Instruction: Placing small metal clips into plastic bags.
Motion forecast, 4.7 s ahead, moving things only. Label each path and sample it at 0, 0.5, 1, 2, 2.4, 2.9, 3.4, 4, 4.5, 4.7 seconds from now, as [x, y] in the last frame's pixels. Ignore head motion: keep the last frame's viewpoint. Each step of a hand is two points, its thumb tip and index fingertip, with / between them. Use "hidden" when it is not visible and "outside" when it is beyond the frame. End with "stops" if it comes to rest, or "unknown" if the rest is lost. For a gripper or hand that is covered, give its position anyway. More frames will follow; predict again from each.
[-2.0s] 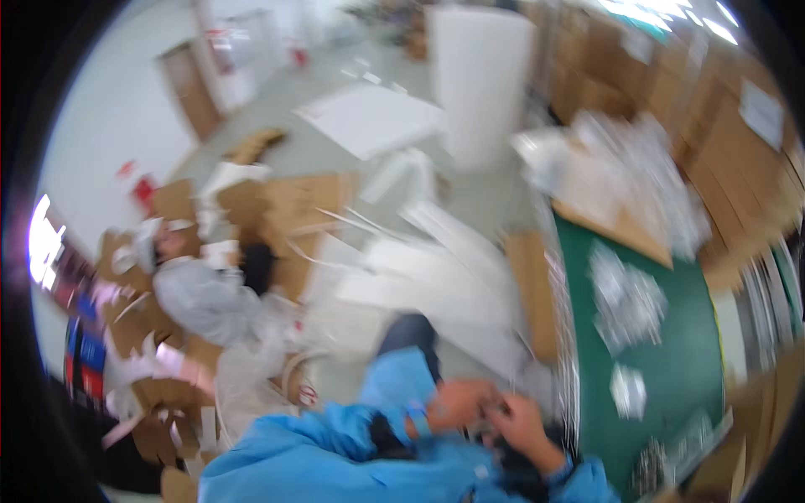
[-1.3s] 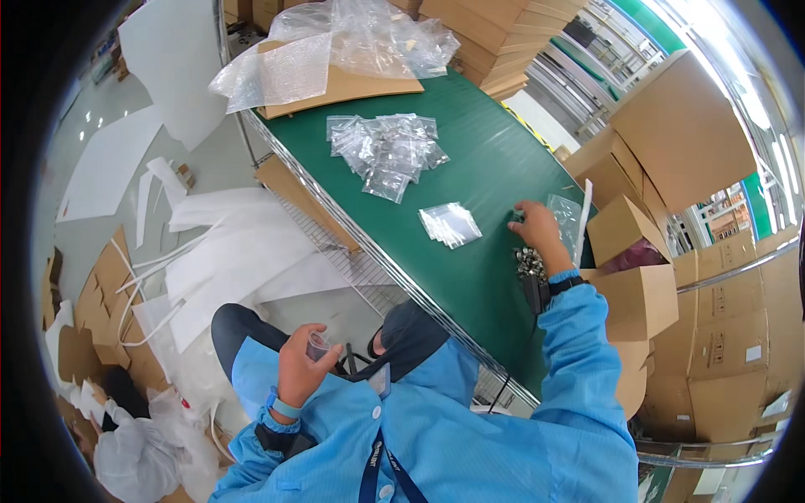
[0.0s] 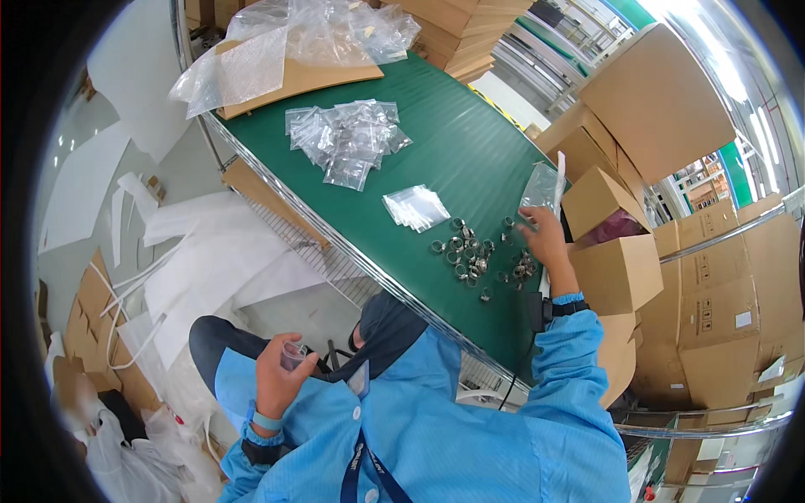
small clear zip bag: [292, 355] [294, 354] [310, 341] [319, 344] [322, 337] [337, 318] [319, 327] [318, 324] [315, 326] [326, 320]
small metal ring clip: [508, 223] [507, 236] [395, 271] [318, 340] [315, 334] hidden hidden hidden hidden hidden
left hand: [314, 359]/[298, 339] [316, 359]/[300, 339] [335, 351]/[317, 319] [345, 351]/[319, 326] [332, 355]/[317, 340] [332, 338]/[335, 331] [301, 335]/[307, 329] [304, 336]/[311, 331] [302, 338]/[310, 331] [308, 335]/[316, 326]
right hand: [527, 224]/[529, 206] [511, 240]/[512, 230] [402, 280]/[403, 275] [331, 351]/[317, 331] [335, 328]/[333, 318] [352, 321]/[350, 308] [337, 336]/[318, 315] [334, 328]/[319, 316] [327, 332]/[324, 322] [334, 331]/[329, 320]

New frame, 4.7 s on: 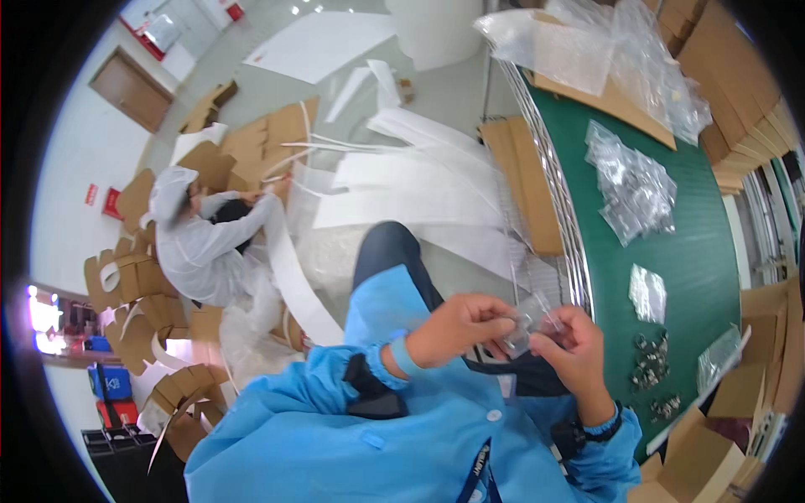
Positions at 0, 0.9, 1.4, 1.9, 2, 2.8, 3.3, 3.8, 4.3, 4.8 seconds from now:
small clear zip bag: [528, 324] [517, 326] [512, 331] [530, 317] [536, 321] [530, 317] [529, 321] [533, 320] [536, 326] [533, 318]
left hand: [505, 325]/[513, 322] [506, 328]/[512, 321] [508, 314]/[517, 321] [517, 332]/[514, 330] stops
right hand: [528, 338]/[530, 327] [523, 339]/[522, 318] [518, 343]/[515, 329] [528, 334]/[533, 318] [531, 330]/[536, 316] [531, 332]/[533, 325] [531, 332]/[537, 325] stops

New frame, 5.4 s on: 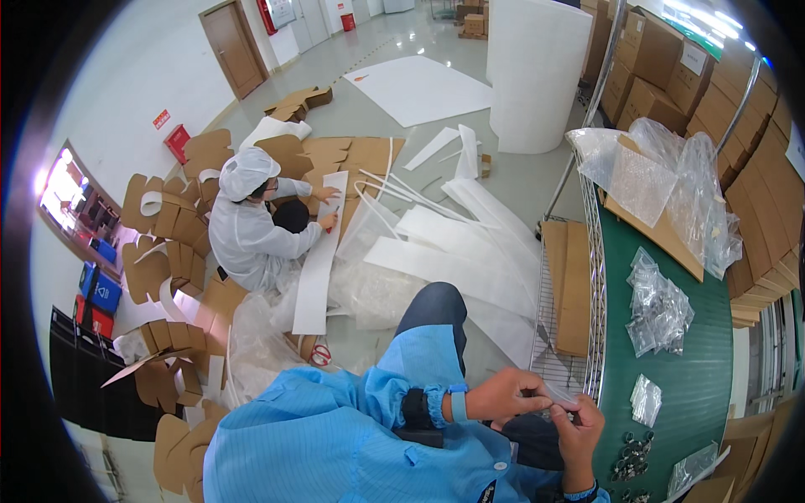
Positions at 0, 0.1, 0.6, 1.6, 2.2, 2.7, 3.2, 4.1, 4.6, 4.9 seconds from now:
small clear zip bag: [560, 397] [559, 397] [555, 399] [553, 408] [547, 412] [545, 408] [578, 365] [616, 303] [640, 306] [641, 307]
small clear zip bag: hidden hidden hidden hidden hidden hidden hidden [648, 407] [658, 410] [572, 400]
left hand: [545, 403]/[542, 405] [545, 403]/[540, 406] [541, 406]/[538, 407] [543, 404]/[541, 406] [542, 406]/[541, 404] [532, 402]/[530, 398] [517, 378]/[517, 379] [609, 358]/[615, 320] [625, 362]/[638, 329] [571, 410]/[583, 392]
right hand: [553, 409]/[559, 404] [555, 408]/[559, 405] [555, 407]/[558, 405] [555, 409]/[557, 410] [552, 411]/[556, 409] [549, 409]/[553, 406] [631, 388]/[634, 380] [648, 417]/[657, 422] [656, 417]/[661, 428] [581, 412]/[580, 413]

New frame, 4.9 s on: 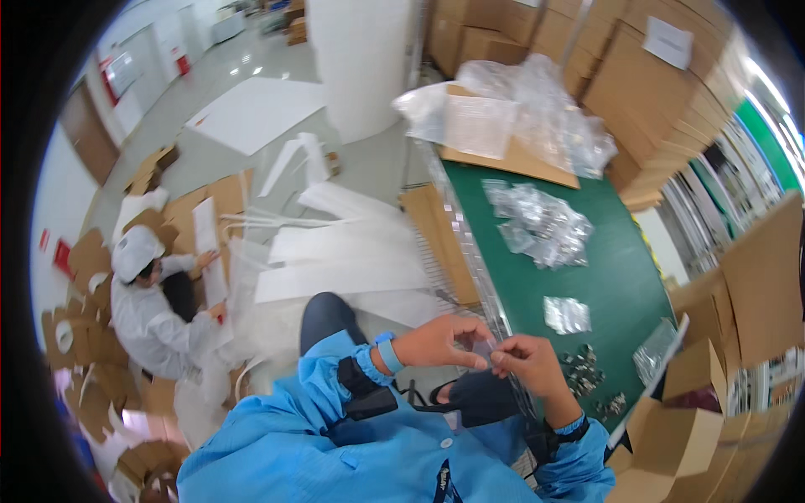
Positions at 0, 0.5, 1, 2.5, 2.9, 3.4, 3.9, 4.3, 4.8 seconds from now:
small clear zip bag: [484, 350] [453, 357] [474, 368] [471, 367] [468, 369] [461, 369] [437, 366] [446, 370] [438, 367]
left hand: [486, 360]/[493, 338] [446, 354]/[438, 346] [474, 374]/[464, 371] [472, 380]/[469, 350] [470, 385]/[469, 355] [463, 381]/[463, 356] [450, 377]/[444, 353] [459, 385]/[454, 357] [452, 386]/[446, 354]
right hand: [500, 357]/[501, 357] [468, 377]/[470, 375] [472, 377]/[481, 374] [476, 367]/[482, 367] [474, 366]/[479, 367] [465, 375]/[466, 369] [503, 352]/[506, 338] [564, 360]/[569, 355] [561, 372]/[565, 368]

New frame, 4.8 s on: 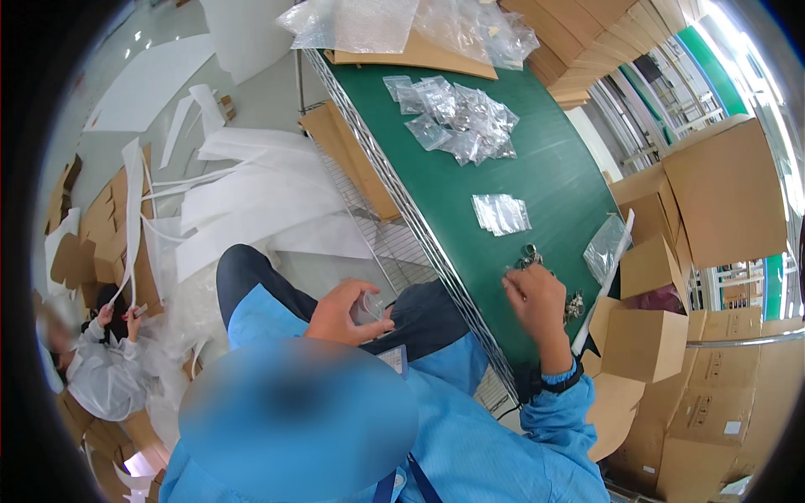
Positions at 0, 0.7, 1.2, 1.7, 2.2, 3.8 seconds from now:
small clear zip bag: [367, 308] [390, 342] [386, 345] [390, 337] [391, 320] [418, 302]
small metal ring clip: [511, 272] [410, 338] [397, 340] [394, 338] hidden hidden
left hand: [389, 326]/[373, 290] [407, 371]/[409, 327] [407, 376]/[410, 333] [405, 360]/[403, 322] [396, 341]/[388, 319] [402, 312]/[403, 308]
right hand: [509, 285]/[513, 280] [434, 361]/[415, 348] [419, 362]/[410, 348] [401, 356]/[401, 335] [406, 333]/[398, 316] [422, 311]/[417, 307]

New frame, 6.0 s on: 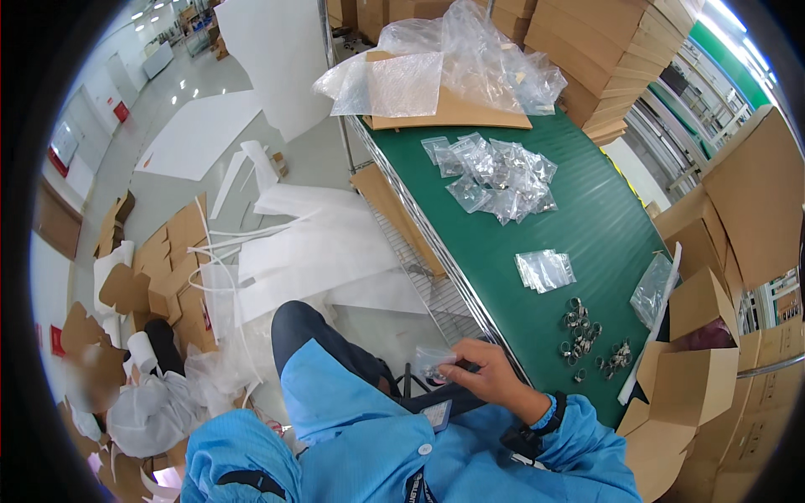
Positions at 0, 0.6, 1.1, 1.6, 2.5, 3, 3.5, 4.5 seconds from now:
small clear zip bag: hidden hidden hidden hidden hidden [539, 270] [444, 342] [421, 342]
right hand: [445, 372]/[446, 364] [443, 370]/[445, 367] [444, 367]/[447, 360] [449, 366]/[451, 360] [460, 350]/[460, 345] [538, 279]/[550, 273] [463, 355]/[460, 353] [470, 352]/[475, 350]

